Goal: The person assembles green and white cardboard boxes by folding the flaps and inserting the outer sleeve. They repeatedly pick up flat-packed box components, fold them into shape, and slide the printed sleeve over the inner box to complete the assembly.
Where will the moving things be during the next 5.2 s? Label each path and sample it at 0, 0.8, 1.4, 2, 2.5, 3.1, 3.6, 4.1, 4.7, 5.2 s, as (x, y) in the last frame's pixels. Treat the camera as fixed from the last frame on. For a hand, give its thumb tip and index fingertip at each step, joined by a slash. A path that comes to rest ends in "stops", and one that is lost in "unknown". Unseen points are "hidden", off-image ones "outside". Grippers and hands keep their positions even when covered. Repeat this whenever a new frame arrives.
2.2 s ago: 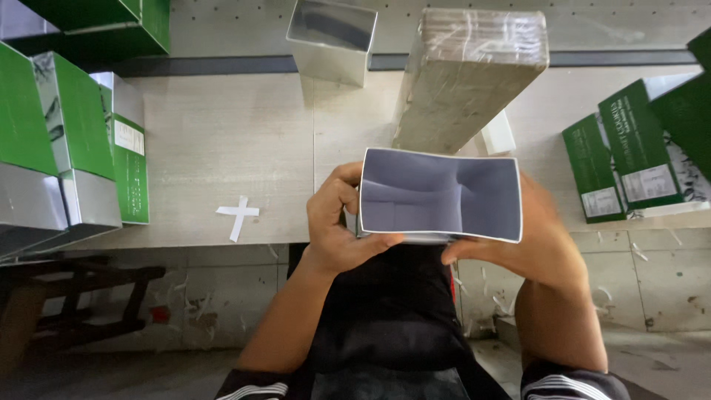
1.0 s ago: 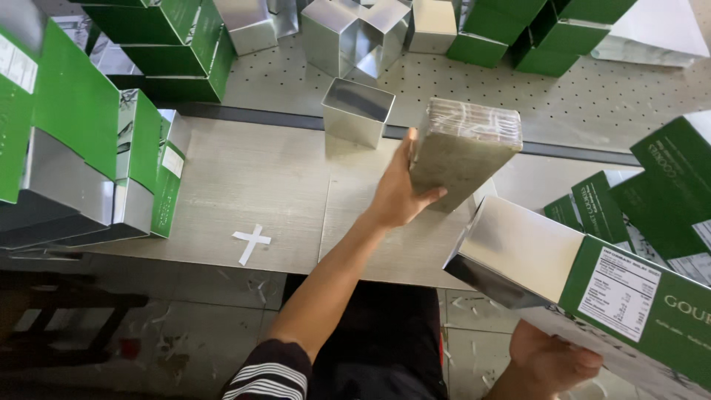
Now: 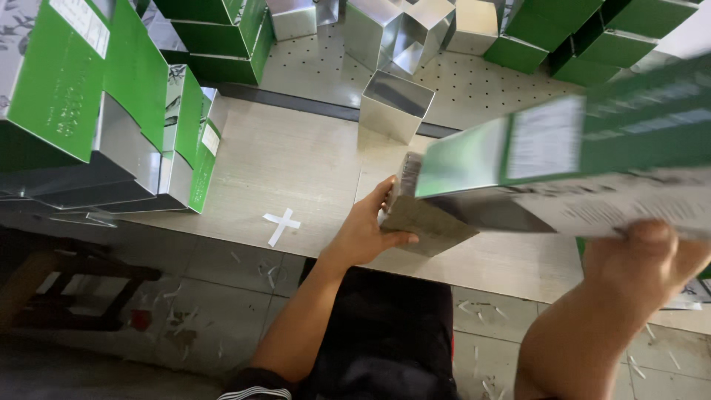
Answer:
green and white box with silver insert: (572, 167) (533, 166) (468, 205) (467, 210) (437, 215) (429, 216) (427, 213) (430, 206) (465, 216) (467, 214)
tape-wrapped cardboard block: (428, 217) (473, 209) stops
left hand: (420, 244)/(408, 186) (442, 240)/(417, 150) (421, 262)/(408, 187) (425, 267)/(407, 189) (430, 262)/(404, 190) (431, 263)/(406, 191) (430, 262)/(407, 193) (428, 262)/(408, 197) (431, 265)/(409, 208) (424, 265)/(415, 206)
right hand: (640, 217)/(698, 199) (508, 237)/(525, 199) (435, 265)/(449, 257) (467, 282)/(499, 264) (422, 224)/(425, 148) (417, 229)/(424, 154) (414, 206)/(425, 143) (410, 206)/(428, 143) (415, 267)/(483, 244) (447, 270)/(466, 254)

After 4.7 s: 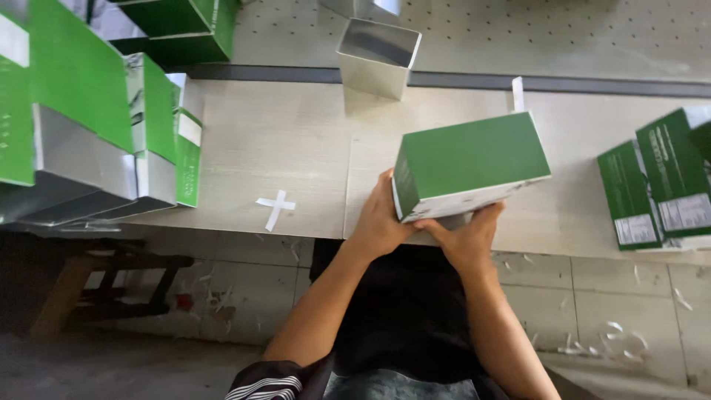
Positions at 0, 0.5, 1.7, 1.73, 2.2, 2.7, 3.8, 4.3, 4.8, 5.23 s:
green and white box with silver insert: (469, 172) (471, 169) (469, 166) (470, 168) (533, 99) (199, 132) (305, 208) (323, 215) (313, 199) (279, 163)
left hand: (434, 230)/(404, 172) (425, 231)/(410, 169) (426, 225)/(410, 168) (426, 225)/(410, 168) (449, 202)/(423, 115) (234, 207)/(250, 179) (270, 244)/(300, 220) (291, 251)/(300, 214) (287, 231)/(309, 208) (273, 204)/(223, 180)
right hand: (421, 232)/(492, 199) (456, 231)/(476, 212) (462, 223)/(466, 191) (460, 222)/(464, 189) (497, 201)/(527, 151) (412, 335)/(375, 262) (335, 300)/(335, 255) (348, 278)/(335, 258) (345, 298)/(333, 274) (324, 283)/(341, 288)

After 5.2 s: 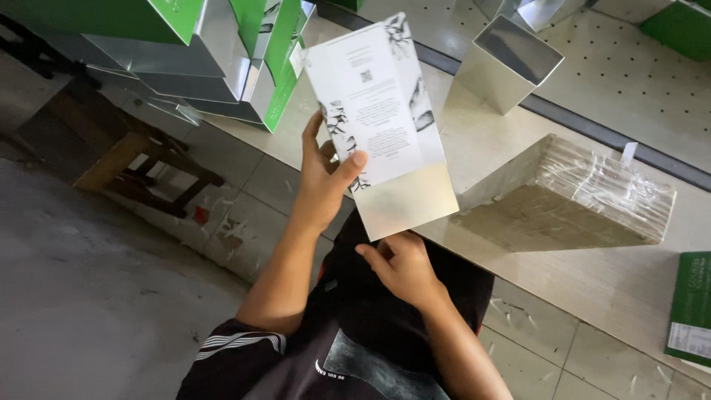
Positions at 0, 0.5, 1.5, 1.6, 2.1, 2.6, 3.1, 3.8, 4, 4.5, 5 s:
green and white box with silver insert: (378, 124) (383, 132) (326, 152) (315, 137) (404, 146) (412, 97) outside hidden hidden hidden hidden
tape-wrapped cardboard block: (569, 198) (569, 198) (569, 198) (569, 198) (569, 198) (569, 198) (569, 198) (584, 210) (591, 190) (660, 140) outside
green and white cookie box: hidden hidden hidden hidden hidden hidden hidden outside outside outside (610, 239)
left hand: (365, 160)/(319, 118) (374, 186)/(314, 125) (337, 251)/(284, 168) (322, 224)/(266, 159) (176, 234)/(189, 176) (330, 219)/(321, 215) outside (481, 253)/(479, 183) (491, 238)/(475, 177) (512, 194)/(512, 133) (474, 117)/(492, 70)
right hand: (364, 253)/(377, 265) (366, 255)/(377, 254) (368, 261)/(374, 263) (376, 277)/(388, 261) (371, 256)/(421, 204) (371, 258)/(416, 183) (351, 283)/(365, 225) (491, 314)/(513, 286) (622, 339)/(657, 336) outside (582, 303)/(634, 296)

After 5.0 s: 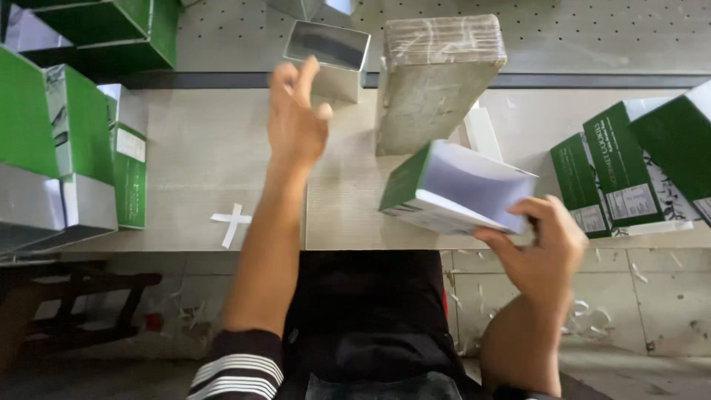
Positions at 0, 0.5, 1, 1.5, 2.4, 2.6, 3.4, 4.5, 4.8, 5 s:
green and white cookie box: (458, 191) (406, 184) (406, 184) (397, 209) (404, 210) (407, 205) (405, 221) stops
silver rectangular sleeve: (328, 59) (289, 71) (459, 185) (452, 132) (437, 154) (433, 172) (441, 205) (427, 180) stops
left hand: (328, 122)/(318, 76) (283, 113)/(267, 110) (380, 256)/(296, 138) (377, 235)/(353, 168) (393, 213)/(348, 188) (392, 220)/(351, 204) (385, 248)/(355, 213) (386, 229)/(349, 211) stops
right hand: (479, 247)/(515, 219) (439, 232)/(480, 166) (476, 195)/(517, 140) (434, 214)/(456, 211) (440, 213)/(455, 185) (437, 213)/(467, 148) (431, 241)/(471, 183) (436, 249)/(458, 171) (434, 243)/(452, 163) (434, 244)/(449, 163)

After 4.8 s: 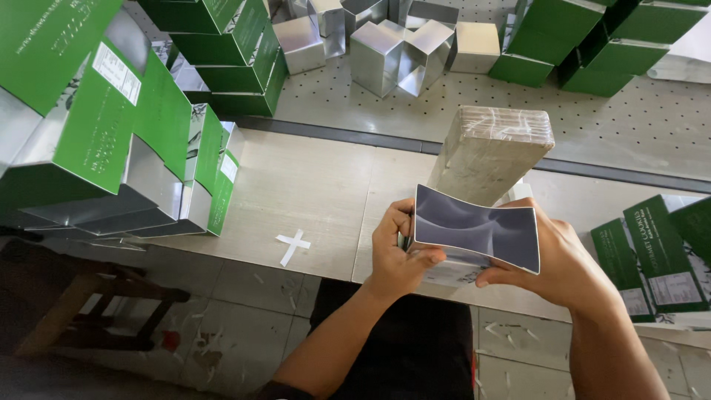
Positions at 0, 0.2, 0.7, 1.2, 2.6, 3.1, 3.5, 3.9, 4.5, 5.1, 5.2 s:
tape-wrapped cardboard block: (489, 153) (489, 153) (489, 153) (489, 153) (489, 153) (489, 153) (493, 148) (438, 200) (431, 218) (445, 247) (455, 258)
green and white cookie box: (458, 264) (456, 264) (454, 267) (457, 264) (457, 259) (537, 285) (668, 321) (699, 271) (699, 157) (611, 113) (569, 123)
silver rectangular sleeve: (475, 230) (474, 230) (476, 232) (482, 222) (489, 224) (436, 230) (510, 223) (535, 204) (515, 184) (461, 217) (470, 237)
left hand: (439, 263)/(407, 246) (440, 263)/(406, 246) (441, 266)/(405, 248) (441, 259)/(408, 243) (434, 282)/(409, 210) (460, 305)/(452, 276) (459, 210)/(438, 144) (417, 240)/(403, 182) (409, 257)/(401, 199) (427, 266)/(418, 203) (423, 268)/(407, 186)
right hand: (476, 291)/(498, 224) (476, 292)/(496, 223) (480, 284)/(493, 221) (485, 270)/(504, 230) (501, 290)/(538, 239) (496, 319)/(469, 268) (594, 347)/(634, 298) (665, 316)/(677, 271) (693, 219)/outside (589, 197)/(626, 141) (542, 205)/(570, 167)

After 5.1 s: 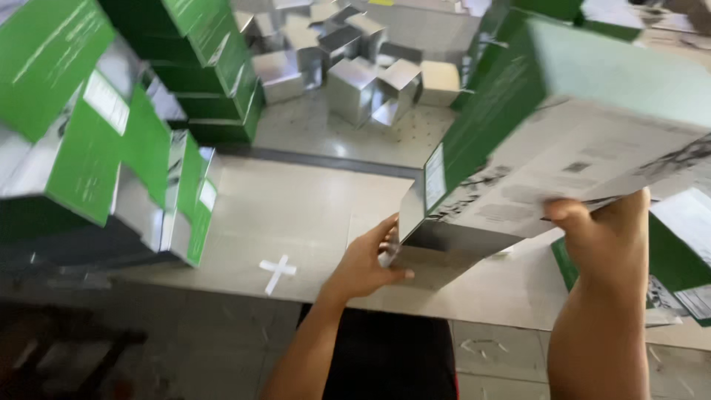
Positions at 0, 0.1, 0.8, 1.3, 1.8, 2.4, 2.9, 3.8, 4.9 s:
tape-wrapped cardboard block: (428, 261) (439, 271) hidden hidden hidden hidden hidden hidden hidden
green and white cookie box: (561, 139) (527, 147) (454, 229) (451, 234) (414, 233) (401, 235) (402, 234) (426, 238) (446, 222)
silver rectangular sleeve: (444, 231) (453, 250) hidden hidden hidden hidden hidden hidden hidden
left hand: (412, 281)/(399, 222) (411, 282)/(389, 205) (398, 291)/(383, 220) (407, 291)/(382, 219) (408, 289)/(374, 228) (411, 284)/(381, 225) (410, 284)/(403, 253) (413, 295)/(398, 252) (411, 278)/(404, 233)
right hand: (553, 208)/(575, 161) (513, 217)/(532, 184) (444, 288)/(462, 287) (419, 293)/(429, 280) (398, 273)/(418, 147) (376, 245)/(388, 181) (375, 258)/(391, 178) (403, 290)/(454, 260) (445, 275)/(440, 252)

